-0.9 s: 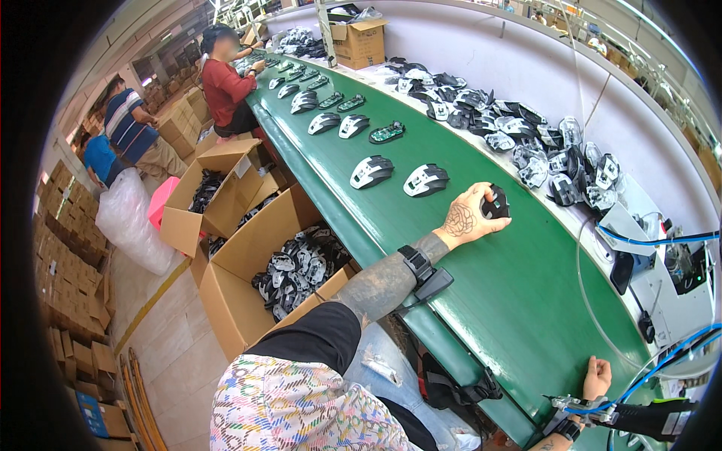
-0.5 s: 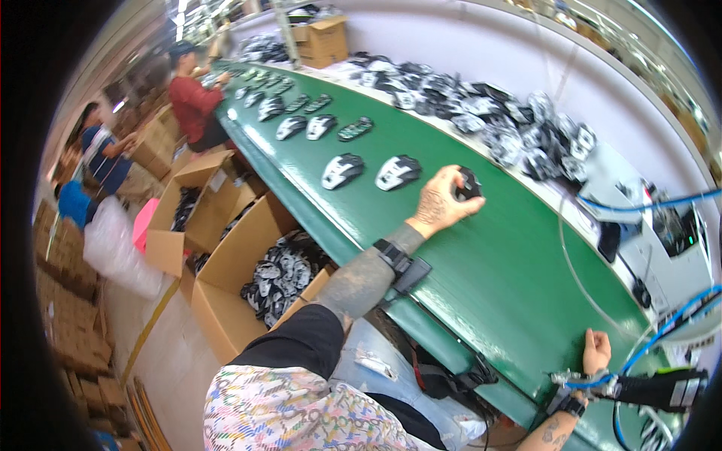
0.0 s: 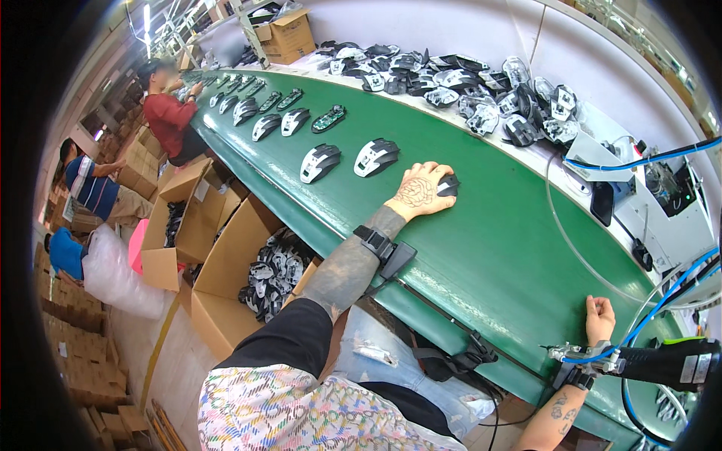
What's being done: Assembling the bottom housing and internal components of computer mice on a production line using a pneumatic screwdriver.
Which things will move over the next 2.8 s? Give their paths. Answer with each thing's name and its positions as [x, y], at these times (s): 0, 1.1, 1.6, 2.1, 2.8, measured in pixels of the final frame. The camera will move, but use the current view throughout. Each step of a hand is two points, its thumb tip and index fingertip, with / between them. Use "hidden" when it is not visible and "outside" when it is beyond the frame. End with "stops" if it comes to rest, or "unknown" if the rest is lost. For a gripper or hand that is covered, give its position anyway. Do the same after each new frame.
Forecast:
black and silver mouse top shell: [442, 185] [329, 120] [342, 127] [357, 136] [357, 136]
black and silver mouse top shell: [376, 157] [376, 157] [376, 157] [385, 166] [291, 161]
black and silver mouse top shell: [319, 162] [319, 162] [319, 162] [319, 162] [271, 163]
left hand: [452, 198]/[447, 171] [340, 126]/[338, 107] [388, 135]/[374, 111] [398, 182]/[395, 150] [307, 171]/[287, 142]
right hand: [591, 297]/[593, 304] [603, 313]/[601, 318] [603, 305]/[601, 313] [595, 296]/[594, 303] [591, 294]/[591, 302]

